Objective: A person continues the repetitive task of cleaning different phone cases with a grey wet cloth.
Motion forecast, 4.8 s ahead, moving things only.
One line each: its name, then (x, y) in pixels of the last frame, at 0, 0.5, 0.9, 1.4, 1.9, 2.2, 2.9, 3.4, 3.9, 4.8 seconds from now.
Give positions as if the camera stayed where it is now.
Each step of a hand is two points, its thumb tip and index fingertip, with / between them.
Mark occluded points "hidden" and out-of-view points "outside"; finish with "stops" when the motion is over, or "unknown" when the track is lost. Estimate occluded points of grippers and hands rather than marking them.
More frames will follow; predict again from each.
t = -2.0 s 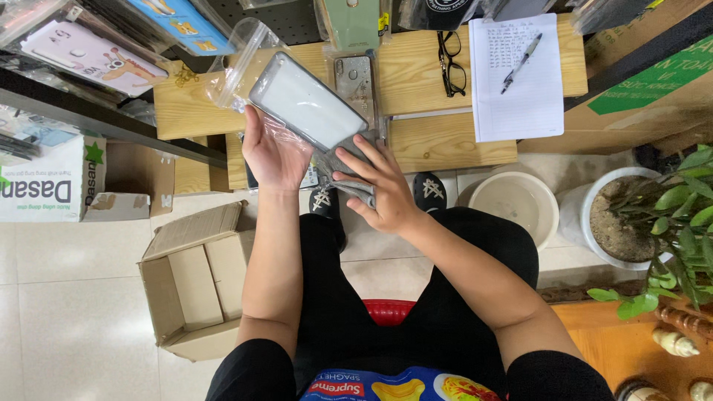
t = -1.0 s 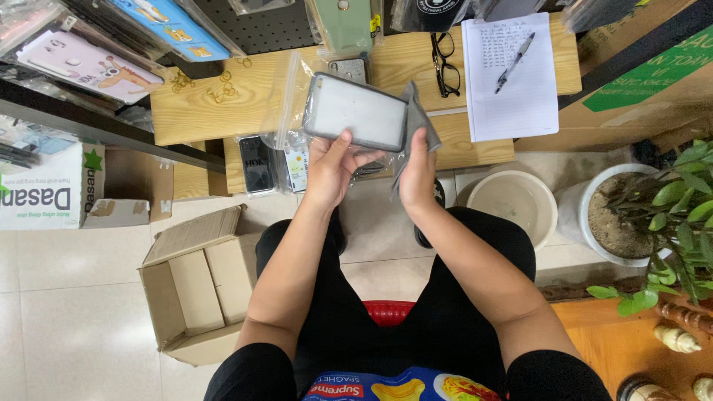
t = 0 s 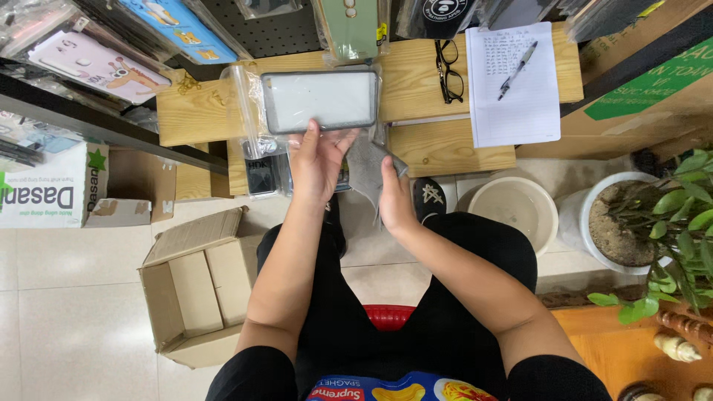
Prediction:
clear grey-rimmed phone case in plastic bag: (315, 101) (372, 122) (376, 124) (343, 109) (314, 99) (338, 103) (347, 112) (387, 166) (350, 130) (386, 167)
grey cloth: (370, 169) (393, 133) (408, 124) (415, 130) (424, 129) (375, 147) (394, 140) (404, 119) (350, 187) (386, 152)
left hand: (315, 129)/(314, 114) (381, 161)/(393, 146) (360, 146)/(392, 152) (311, 135)/(341, 111) (283, 127)/(309, 104) (282, 124)/(340, 113) (322, 131)/(342, 110) (377, 148)/(398, 143) (296, 112)/(350, 104) (382, 192)/(395, 171)
right hand: (390, 165)/(386, 167) (378, 188)/(367, 130) (381, 159)/(394, 114) (415, 128)/(413, 123) (446, 115)/(435, 123) (359, 191)/(350, 155) (389, 186)/(370, 134) (402, 142)/(405, 101) (333, 230)/(325, 188) (378, 194)/(359, 151)

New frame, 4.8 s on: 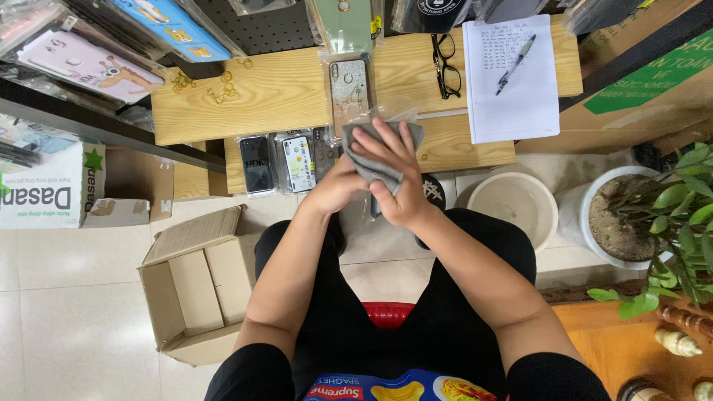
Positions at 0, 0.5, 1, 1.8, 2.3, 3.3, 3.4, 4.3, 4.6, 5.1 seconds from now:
clear grey-rimmed phone case in plastic bag: (381, 164) (374, 168) (371, 163) (381, 165) (378, 167) (377, 174) (378, 174) (376, 175) (385, 168) (376, 186)
grey cloth: (379, 149) (399, 124) (369, 151) (396, 125) (430, 117) (394, 131) (400, 129) (392, 134) (406, 122) (371, 150)
left hand: (377, 189)/(390, 168) (374, 169)/(377, 131) (379, 177)/(372, 110) (407, 194)/(385, 122) (371, 151)/(379, 124) (381, 171)/(388, 149) (382, 170)/(392, 145) (385, 196)/(387, 121) (401, 189)/(397, 134) (367, 163)/(378, 122)
right hand: (372, 191)/(353, 148) (398, 137)/(394, 111) (358, 198)/(342, 152) (397, 137)/(401, 100) (423, 124)/(411, 135) (398, 139)/(394, 120) (404, 130)/(398, 122) (388, 160)/(390, 117) (406, 132)/(401, 108) (364, 182)/(345, 158)

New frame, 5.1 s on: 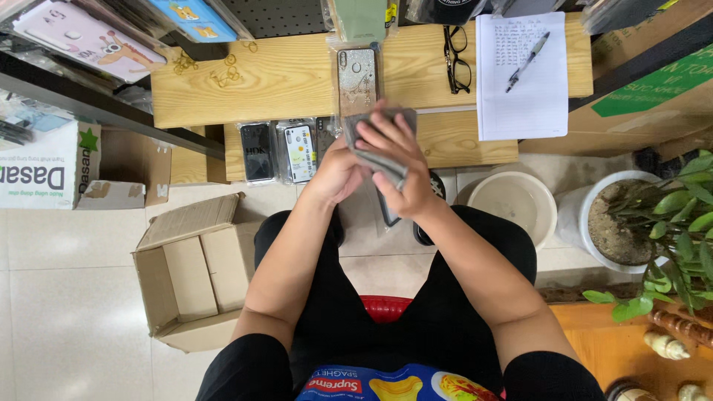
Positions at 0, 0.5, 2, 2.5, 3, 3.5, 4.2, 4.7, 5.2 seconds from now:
clear grey-rimmed phone case in plastic bag: (383, 178) (379, 175) (366, 148) (329, 127) (380, 165) (379, 160) (322, 116) (334, 130) (371, 152)
grey cloth: (381, 141) (382, 144) (389, 128) (399, 154) (393, 118) (394, 127) (342, 176) (398, 146) (378, 141)
left hand: (375, 155)/(388, 113) (316, 124)/(385, 114) (316, 117)/(350, 85) (241, 100)/(268, 65) (350, 137)/(374, 109) (353, 144)/(384, 123) (290, 110)/(292, 71) (306, 112)/(317, 78) (336, 131)/(359, 111)
right hand: (373, 174)/(354, 148) (363, 183)/(347, 148) (380, 147)/(394, 114) (398, 141)/(406, 165) (381, 158)/(377, 107) (365, 173)/(367, 123) (334, 221)/(319, 192) (430, 155)/(419, 134) (360, 192)/(343, 155)

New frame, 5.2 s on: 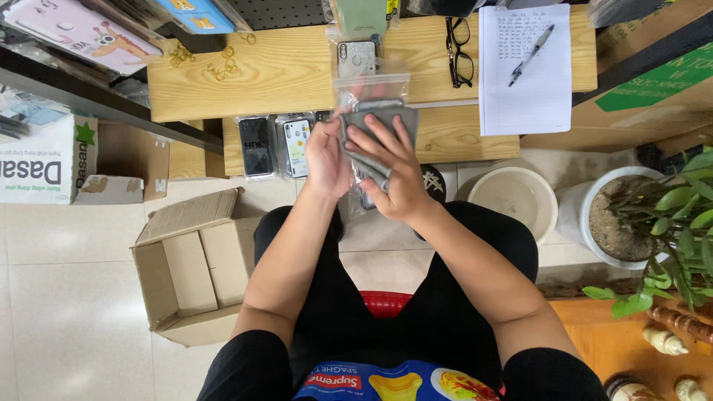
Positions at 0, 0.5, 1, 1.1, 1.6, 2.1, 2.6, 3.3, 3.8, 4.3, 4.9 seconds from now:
clear grey-rimmed phone case in plastic bag: (372, 147) (325, 109) (298, 97) (309, 98) (350, 84) (308, 78) (361, 86) (361, 85) (327, 78) (378, 99) (398, 155)
grey cloth: (380, 136) (353, 180) (373, 179) (379, 166) (433, 115) (375, 159) (383, 137) (381, 140) (420, 126) (387, 132) (413, 111)
left hand: (337, 126)/(360, 105) (279, 93)/(290, 64) (239, 90)/(246, 59) (247, 91)/(257, 57) (356, 121)/(355, 114) (328, 108)/(324, 117) (341, 124)/(358, 117) (311, 114)/(361, 106) (292, 106)/(323, 96) (345, 114)/(368, 96) (381, 139)/(395, 126)
right hand: (362, 188)/(344, 150) (339, 219)/(327, 202) (389, 147)/(399, 176) (399, 138)/(391, 148) (446, 117)/(447, 120) (371, 155)/(372, 143) (366, 187)/(352, 139) (362, 185)/(349, 145) (439, 121)/(441, 127) (354, 175)/(349, 131) (408, 136)/(408, 92)

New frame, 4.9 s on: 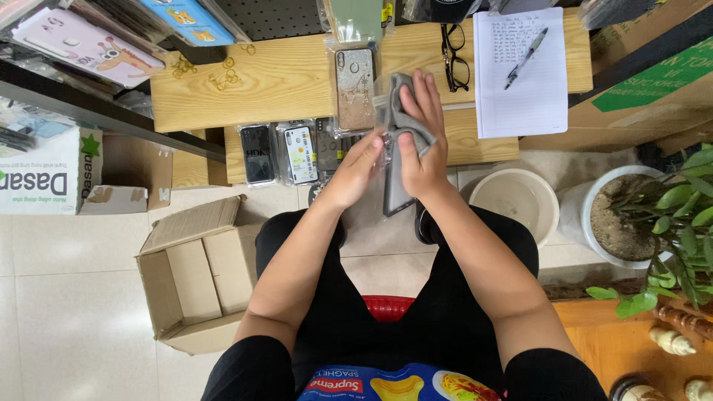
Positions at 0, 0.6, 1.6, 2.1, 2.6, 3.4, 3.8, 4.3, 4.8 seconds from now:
clear grey-rimmed phone case in plastic bag: (396, 158) (384, 156) (381, 135) (311, 96) (310, 88) (340, 96) (310, 91) (318, 94) (324, 95)
grey cloth: (408, 115) (401, 124) (386, 128) (349, 170) (390, 156) (408, 136) (365, 168) (395, 146) (386, 156)
left hand: (378, 143)/(392, 130) (373, 155)/(386, 131) (343, 120)/(380, 116) (255, 101)/(286, 78) (258, 99)/(280, 80) (356, 127)/(360, 128) (328, 119)/(329, 129) (339, 122)/(337, 115) (340, 122)/(339, 123)
right hand: (404, 139)/(402, 97) (393, 149)/(382, 121) (361, 174)/(355, 125) (343, 209)/(323, 178) (418, 128)/(413, 132) (401, 134)/(395, 122) (376, 162)/(366, 172) (426, 122)/(395, 116) (380, 141)/(387, 139)

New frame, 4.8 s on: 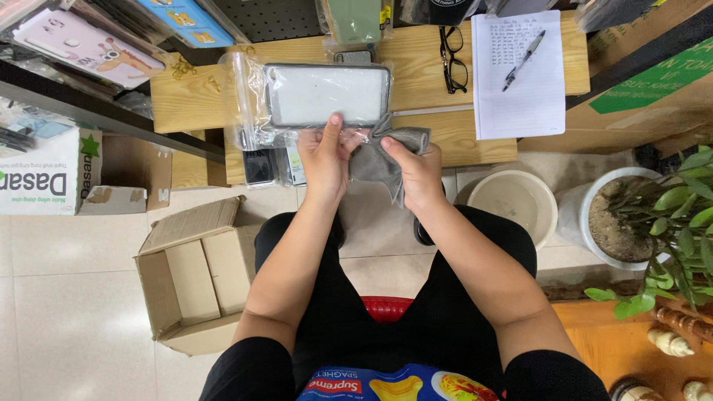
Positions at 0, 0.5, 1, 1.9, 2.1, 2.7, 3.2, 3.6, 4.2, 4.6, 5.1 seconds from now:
clear grey-rimmed phone case in plastic bag: (323, 97) (349, 99) (335, 107) (362, 129) (354, 122) (390, 130) (323, 100) (323, 104) (359, 93) stops
grey cloth: (385, 158) (422, 132) (340, 177) (453, 112) (438, 113) (390, 131) (345, 178) (409, 140) (431, 125) (436, 122) (443, 105)
left hand: (339, 124)/(338, 125) (360, 124)/(358, 127) (286, 123)/(348, 105) (354, 149)/(352, 111) (350, 142)/(331, 98) (359, 159)/(380, 122) (299, 126)/(305, 101) (300, 101)/(303, 86) (347, 88)/(334, 72) (352, 93)/(328, 68) (360, 145)/(356, 102)
right hand: (379, 143)/(386, 141) (419, 108)/(415, 104) (328, 228)/(313, 192) (475, 81)/(476, 102) (455, 115)/(452, 105) (365, 168)/(363, 125) (330, 220)/(314, 185) (414, 127)/(412, 144) (457, 103)/(458, 121) (466, 100)/(467, 116) (491, 96)/(456, 91)

